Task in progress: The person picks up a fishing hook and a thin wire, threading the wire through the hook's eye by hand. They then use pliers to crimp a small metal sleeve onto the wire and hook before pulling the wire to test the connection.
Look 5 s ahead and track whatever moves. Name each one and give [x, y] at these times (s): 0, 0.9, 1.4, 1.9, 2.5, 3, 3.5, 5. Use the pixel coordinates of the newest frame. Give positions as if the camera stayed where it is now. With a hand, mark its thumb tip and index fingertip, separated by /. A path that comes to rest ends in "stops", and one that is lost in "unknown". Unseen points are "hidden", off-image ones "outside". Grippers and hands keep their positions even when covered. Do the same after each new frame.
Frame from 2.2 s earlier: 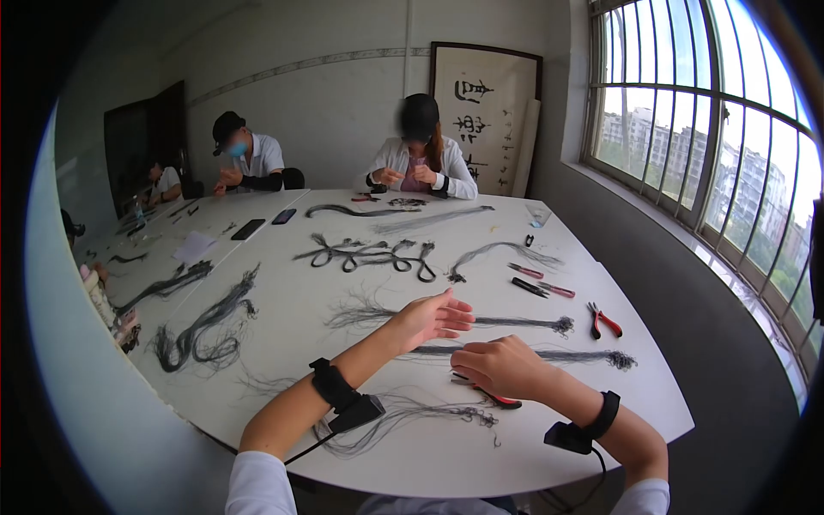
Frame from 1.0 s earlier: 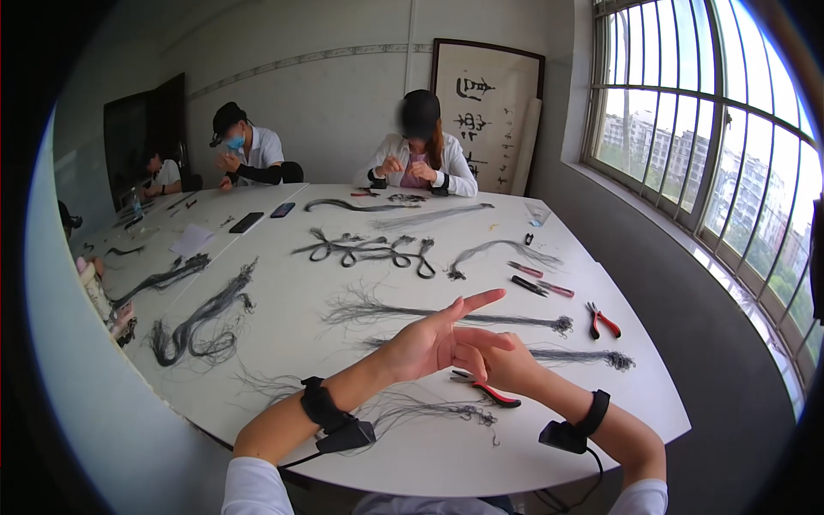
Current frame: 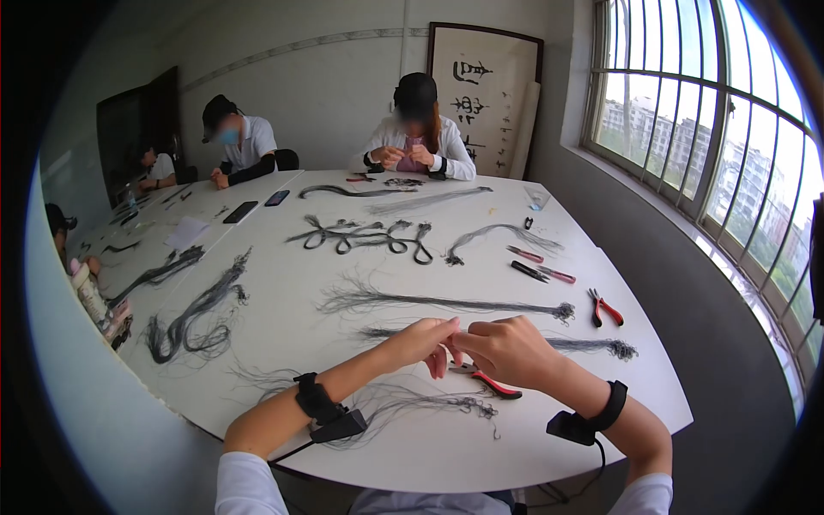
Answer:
red and black flat-nose pliers: [489, 381] [489, 381] [476, 368] [475, 371] [495, 338] [475, 341] [471, 351] [472, 351]
thin dark wire strand: [453, 335] [455, 345] [412, 334] [406, 328] [407, 328] [401, 329] [400, 335] [407, 336]
left hand: [454, 311]/[464, 342] [453, 350]/[458, 357] [437, 336]/[439, 343] [430, 327]/[435, 335] [430, 327]/[438, 335] [428, 326]/[434, 331] [429, 336]/[433, 333] [434, 338]/[439, 340]
right hand: [471, 354]/[462, 347] [482, 349]/[469, 344] [479, 373]/[487, 350] [482, 378]/[484, 365] [493, 351]/[500, 338] [472, 346]/[481, 334] [469, 355]/[480, 342] [469, 356]/[479, 340]

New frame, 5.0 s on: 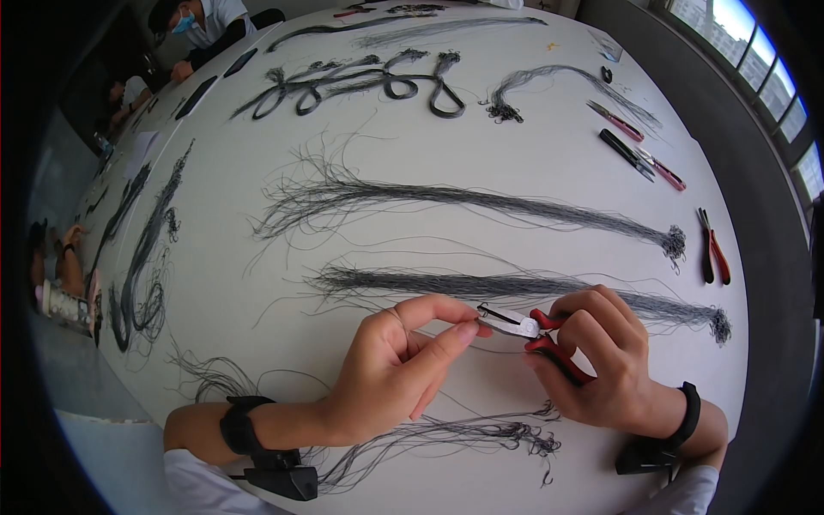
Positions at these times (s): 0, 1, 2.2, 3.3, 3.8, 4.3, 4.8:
small fishing hook: [482, 312] [486, 311] [490, 320] [491, 321] [492, 328] [490, 343] [500, 432]
thin dark wire strand: [402, 322] [399, 317] [414, 324] [419, 334] [423, 335] [450, 360] [482, 441]
left hand: [465, 334]/[476, 326] [460, 325]/[474, 323] [470, 331]/[485, 344] [468, 332]/[485, 364] [472, 336]/[492, 366] [489, 372]/[511, 408] [509, 456]/[495, 483]
right hand: [534, 358]/[565, 342] [531, 357]/[562, 336] [527, 358]/[546, 332] [526, 356]/[550, 334] [526, 361]/[548, 331] [525, 369]/[547, 338] [526, 373]/[545, 338]

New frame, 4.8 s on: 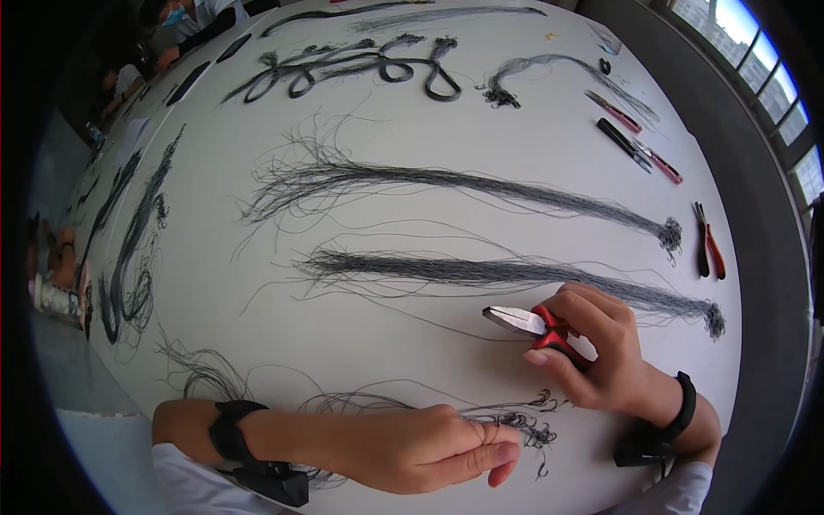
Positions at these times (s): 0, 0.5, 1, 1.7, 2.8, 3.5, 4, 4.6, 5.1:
red and black flat-nose pliers: [545, 330] [542, 343] [528, 361] [550, 352] [539, 357] [529, 354] [544, 330] [539, 340] [537, 339]
small fishing hook: [497, 424] [471, 359] [473, 363] [478, 362] [478, 359] [464, 351] [482, 315] [476, 320] [475, 320]
thin dark wire strand: [478, 433] [447, 380] [452, 379] [453, 381] [459, 395] [460, 404] [404, 336] [392, 328] [393, 329]
left hand: [507, 449]/[492, 477] [473, 394]/[485, 423] [472, 390]/[482, 418] [473, 393]/[476, 412] [492, 412]/[482, 436] [485, 427]/[478, 424] [458, 348]/[455, 360] [457, 341]/[457, 331] [460, 349]/[458, 335]
right hand: [523, 362]/[543, 326] [531, 379]/[541, 345] [526, 403]/[528, 357] [542, 387]/[545, 336] [528, 389]/[535, 347] [519, 380]/[532, 346] [531, 354]/[548, 330] [525, 361]/[541, 338] [524, 364]/[539, 341]

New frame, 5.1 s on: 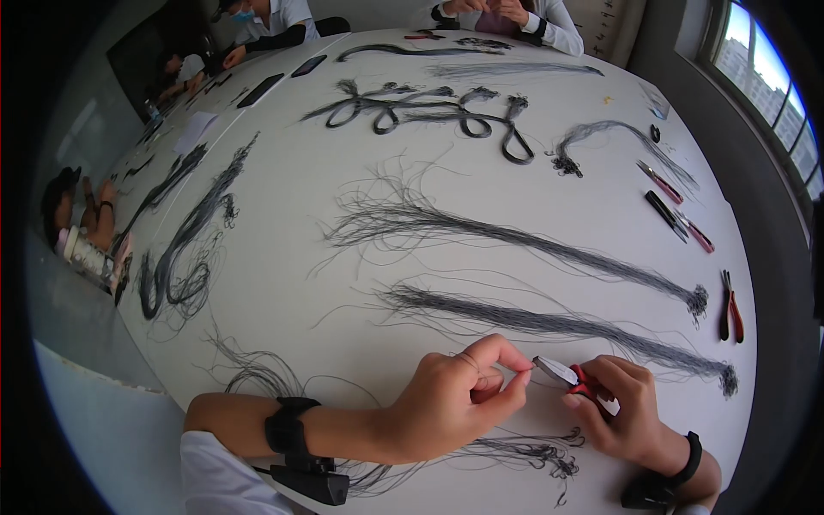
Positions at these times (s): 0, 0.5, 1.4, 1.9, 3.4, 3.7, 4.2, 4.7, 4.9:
red and black flat-nose pliers: [579, 381] [580, 381] [582, 381] [581, 380] [550, 443] [571, 423] [546, 447] [537, 457] [546, 438]
small fishing hook: [534, 360] [537, 362] [539, 360] [538, 360] [496, 442] [521, 421] [489, 449] [480, 461] [484, 450]
thin dark wire strand: [469, 360] [472, 362] [470, 355] [469, 355] [491, 364] [481, 351] [475, 360] [469, 359] [465, 328]
left hand: [522, 382]/[522, 371] [525, 383]/[525, 370] [520, 375]/[523, 367] [520, 377]/[523, 374] [535, 393]/[482, 402] [524, 379]/[508, 385] [520, 374]/[506, 368] [519, 367]/[502, 371] [527, 359]/[506, 354]
right hand: [567, 400]/[581, 383] [567, 401]/[582, 384] [570, 400]/[583, 383] [570, 399]/[584, 383] [543, 454]/[558, 424] [554, 446]/[568, 414] [540, 463]/[550, 432] [531, 469]/[544, 438] [539, 453]/[557, 425]

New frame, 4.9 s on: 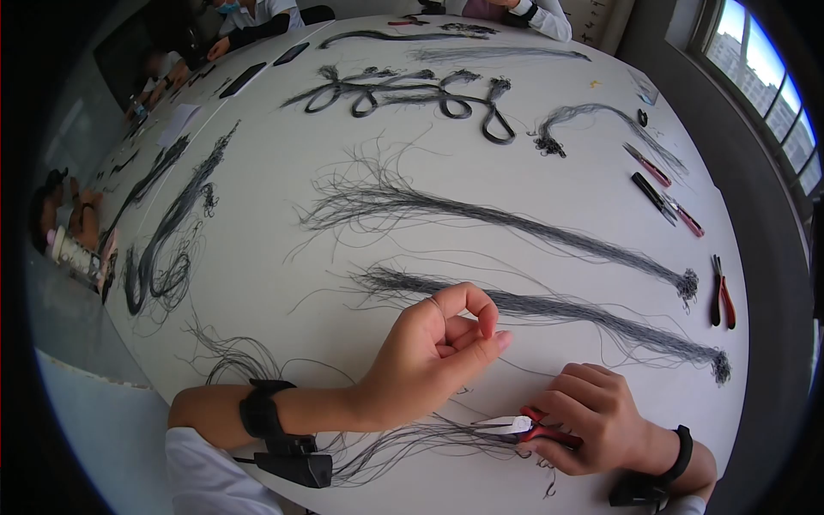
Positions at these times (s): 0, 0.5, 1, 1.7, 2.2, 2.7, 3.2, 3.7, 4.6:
red and black flat-nose pliers: [530, 426] [540, 402] [542, 407] [526, 433] [568, 405] [547, 412] [544, 407] [546, 404] [538, 423]
small fishing hook: [464, 439] [472, 401] [480, 400] [467, 428] [525, 393] [489, 404] [488, 398] [489, 392] [480, 418]
thin dark wire strand: [439, 309] [447, 316] [444, 313] [457, 347] [455, 341] [458, 327] [461, 342] [468, 372] [470, 397]
left hand: [506, 341]/[483, 336] [508, 341]/[482, 337] [510, 342]/[480, 334] [491, 356]/[485, 356] [483, 378]/[495, 365] [515, 334]/[515, 354] [515, 340]/[468, 385] [478, 283]/[436, 372] [512, 340]/[433, 382]
right hand: [523, 442]/[542, 412] [531, 420]/[548, 385] [531, 422]/[550, 392] [522, 446]/[537, 418] [558, 431]/[555, 409] [534, 441]/[542, 408] [531, 430]/[547, 401] [533, 427]/[547, 397] [533, 441]/[547, 411]

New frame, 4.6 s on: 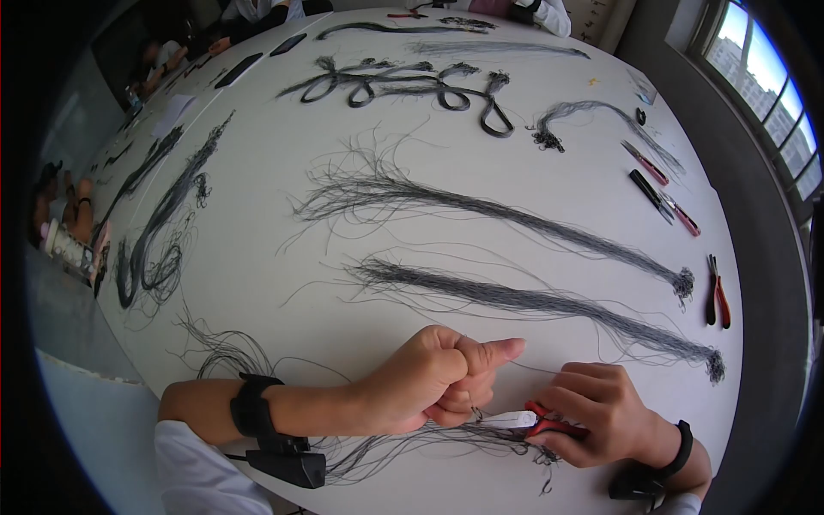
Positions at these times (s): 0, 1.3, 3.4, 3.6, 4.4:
red and black flat-nose pliers: [536, 420] [522, 443] [538, 396] [538, 397] [542, 401]
small fishing hook: [478, 415] [463, 388] [483, 381] stops
thin dark wire strand: [467, 393] [457, 368] [461, 368] [462, 371] [466, 383]
left hand: [511, 335]/[430, 377] [494, 301]/[425, 349] [457, 267]/[419, 347] unknown
right hand: [531, 438]/[545, 407] [521, 454]/[534, 427] [526, 416]/[544, 389] [526, 416]/[545, 389] [529, 419]/[549, 395]

